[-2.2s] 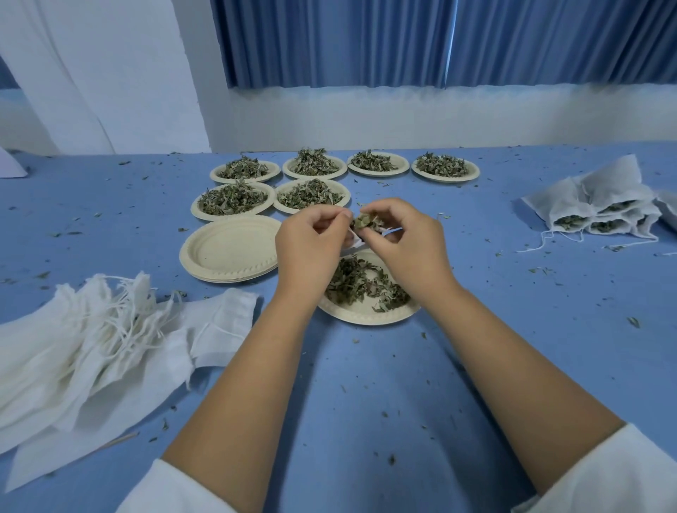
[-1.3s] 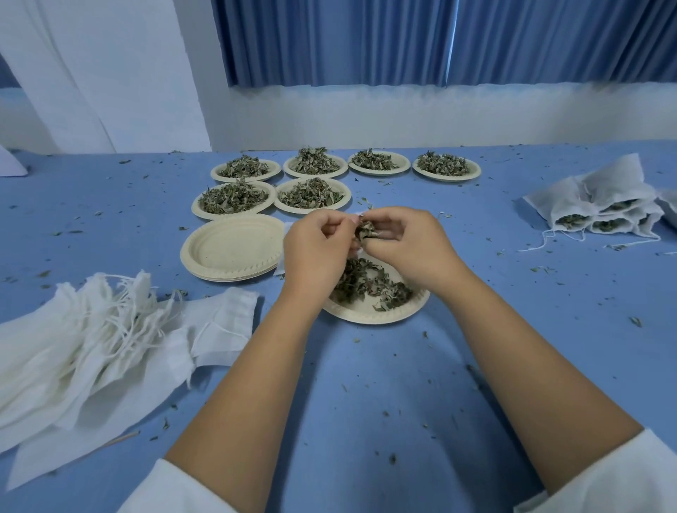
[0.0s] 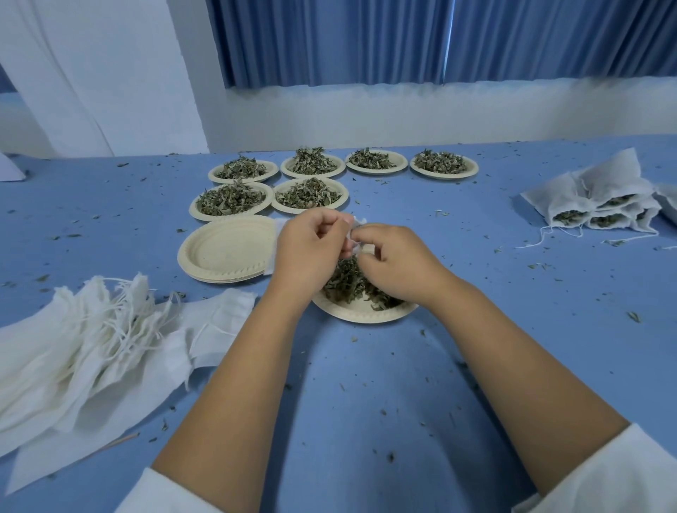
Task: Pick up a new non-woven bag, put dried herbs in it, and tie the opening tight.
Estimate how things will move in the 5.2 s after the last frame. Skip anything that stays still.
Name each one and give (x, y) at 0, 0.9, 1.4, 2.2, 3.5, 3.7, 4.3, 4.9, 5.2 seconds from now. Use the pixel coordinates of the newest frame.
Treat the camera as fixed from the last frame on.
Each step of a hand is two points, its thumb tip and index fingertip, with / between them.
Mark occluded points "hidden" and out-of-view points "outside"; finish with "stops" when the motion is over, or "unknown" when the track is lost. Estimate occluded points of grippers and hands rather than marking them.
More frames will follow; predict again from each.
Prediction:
white non-woven drawstring bag: (350, 235) (338, 232) (334, 229) (342, 234) (346, 237) (346, 238) (343, 233) (333, 228) (333, 227)
pinch of dried herbs: hidden (355, 274) (365, 254) (360, 219) hidden hidden hidden hidden hidden
left hand: (345, 217)/(353, 227) (324, 213)/(330, 218) (314, 208)/(323, 213) (335, 209)/(343, 211) (335, 211)/(345, 216) (342, 217)/(351, 223) (326, 213)/(337, 216) (309, 209)/(319, 211) (309, 208)/(319, 211)
right hand: (364, 255)/(349, 257) (342, 291)/(342, 263) (348, 262)/(347, 253) (349, 222)/(347, 209) (349, 232)/(340, 227) (353, 239)/(351, 260) (368, 234)/(348, 227) (348, 303)/(348, 245) (337, 296)/(330, 268)

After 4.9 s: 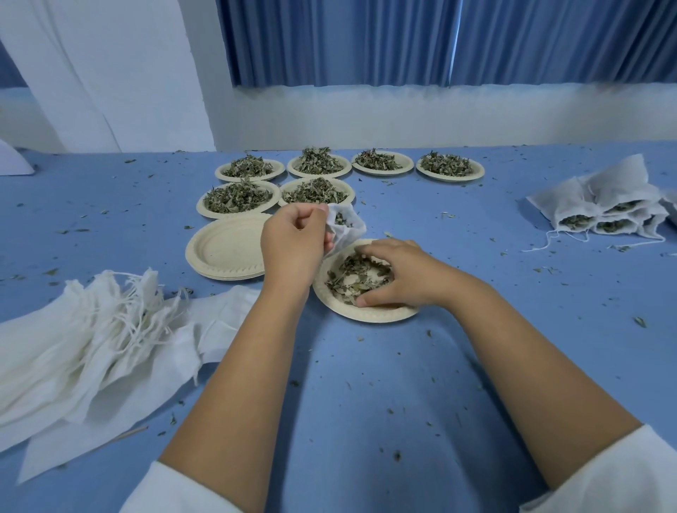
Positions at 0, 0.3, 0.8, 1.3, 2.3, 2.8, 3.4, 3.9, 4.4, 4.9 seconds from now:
white non-woven drawstring bag: (342, 227) (341, 226) (342, 226) (352, 234) (355, 239) (353, 232) (321, 240) (352, 230) stops
pinch of dried herbs: (355, 275) (351, 279) (360, 257) (371, 231) hidden hidden hidden hidden hidden hidden
pinch of dried herbs: hidden hidden (386, 290) (386, 290) (386, 290) (386, 290) (386, 290) (386, 290) (386, 283) (395, 254)
left hand: (318, 208)/(329, 211) (318, 207)/(329, 210) (320, 208)/(331, 212) (341, 214)/(347, 221) (348, 224)/(359, 228) (334, 211)/(342, 218) (351, 224)/(359, 229) (332, 210)/(338, 216) (334, 211)/(340, 217) (337, 213)/(342, 220)
right hand: (354, 302)/(355, 245) (343, 296)/(337, 268) (365, 262)/(364, 249) (377, 225)/(379, 216) (370, 254)/(357, 264) (360, 251)/(373, 236) (372, 251)/(359, 260) (383, 285)/(360, 257) (372, 298)/(362, 288) (372, 253)/(368, 252)

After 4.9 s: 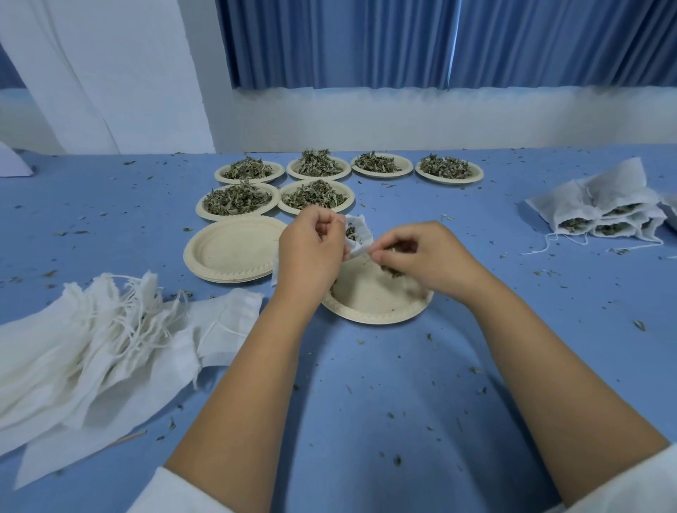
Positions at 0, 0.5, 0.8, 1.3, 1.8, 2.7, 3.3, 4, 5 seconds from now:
white non-woven drawstring bag: (354, 235) (360, 244) (353, 239) (357, 242) (335, 226) (335, 228) (336, 229) (349, 240) (350, 232)
pinch of dried herbs: (396, 257) (366, 233) (363, 229) hidden hidden hidden hidden hidden hidden
left hand: (337, 216)/(342, 223) (351, 220)/(358, 231) (340, 215)/(352, 219) (348, 219)/(358, 225) (315, 206)/(325, 211) (318, 210)/(326, 215) (319, 211)/(327, 214) (349, 220)/(355, 226) (335, 213)/(343, 218)
right hand: (372, 256)/(368, 255) (367, 221)/(368, 210) (355, 233)/(362, 225) (371, 238)/(351, 237) (391, 234)/(362, 215) (337, 296)/(322, 286) (346, 270)/(344, 265) (358, 241)/(360, 240) (360, 235)/(364, 239)

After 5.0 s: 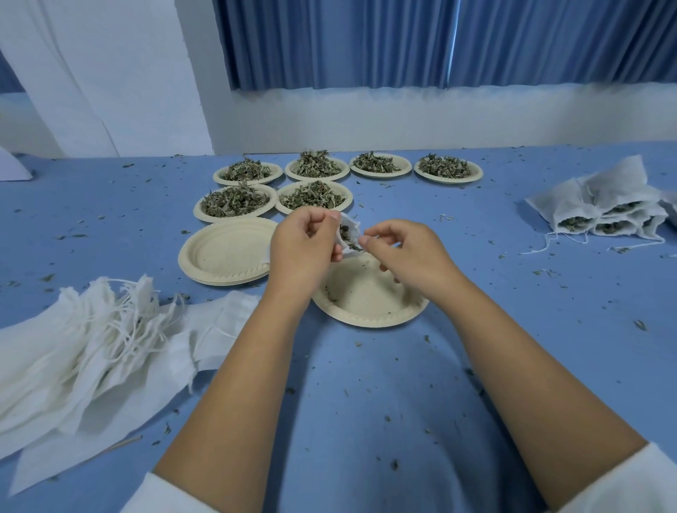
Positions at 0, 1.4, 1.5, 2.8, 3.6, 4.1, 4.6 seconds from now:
white non-woven drawstring bag: (347, 234) (349, 227) (349, 229) (335, 220) (336, 223) (354, 228) (373, 241)
left hand: (332, 214)/(339, 219) (337, 215)/(341, 227) (340, 214)/(345, 225) (320, 210)/(329, 225) (323, 213)/(329, 227) (345, 212)/(348, 226) (371, 233)/(377, 231)
right hand: (357, 236)/(362, 241) (377, 228)/(372, 215) (366, 225)/(363, 217) (380, 268)/(347, 267) (356, 252)/(357, 257) (372, 226)/(359, 218) (371, 224)/(360, 240)

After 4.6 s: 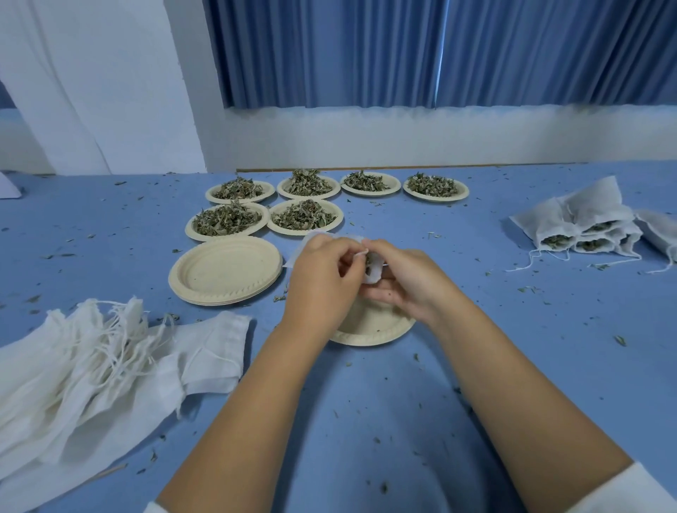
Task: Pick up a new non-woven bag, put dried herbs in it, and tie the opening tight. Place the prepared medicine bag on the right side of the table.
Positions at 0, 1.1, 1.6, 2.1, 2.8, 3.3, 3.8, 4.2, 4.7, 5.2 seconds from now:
white non-woven drawstring bag: (363, 260) (514, 227) (512, 221) (516, 225) stops
beige paper plate: (363, 308) (363, 308) (363, 308) (363, 308) (355, 305) (322, 268) (243, 241) (227, 259) (225, 267) (224, 268)
left hand: (360, 253)/(366, 251) (512, 246)/(535, 251) (503, 251)/(517, 251) (466, 230)/(476, 238) (313, 267)/(322, 252) (270, 240)/(260, 242) (188, 263)/(186, 248) (180, 277)/(174, 260) (221, 275)/(232, 264) (260, 265)/(268, 251)
right hand: (360, 244)/(350, 260) (526, 247)/(530, 242) (521, 234)/(521, 238) (479, 226)/(501, 210) (385, 271)/(378, 271) (359, 247)/(361, 253) (284, 235)/(294, 246) (263, 250)/(275, 266) (265, 260)/(283, 272) (305, 244)/(300, 224)

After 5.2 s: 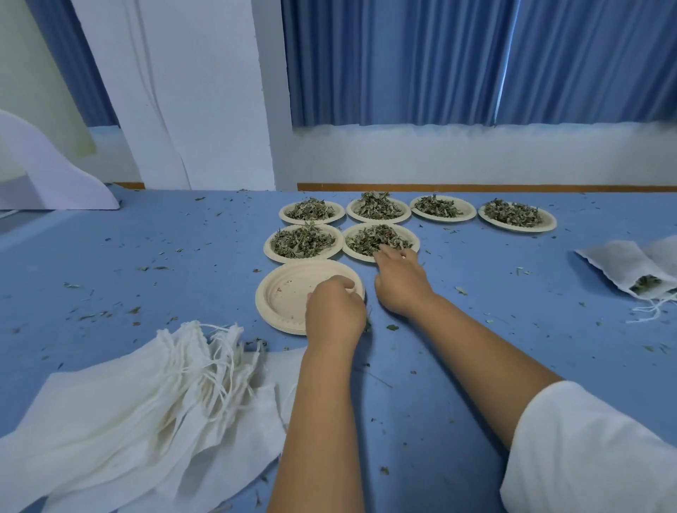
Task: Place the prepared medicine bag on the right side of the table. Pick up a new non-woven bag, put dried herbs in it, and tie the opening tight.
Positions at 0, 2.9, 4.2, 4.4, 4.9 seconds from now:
paper plate of dried herbs: (381, 242) (439, 336) stops
white non-woven drawstring bag: (280, 386) (354, 237) (426, 277) (427, 284) (409, 293)
left hand: (346, 296)/(351, 280) (393, 282)/(387, 278) (412, 267)/(413, 256) (416, 270)/(421, 273) (400, 284)/(394, 283)
right hand: (384, 273)/(377, 251) (404, 248)/(418, 260) (428, 284)/(431, 298) (422, 292)/(422, 304) (416, 351)/(408, 315)

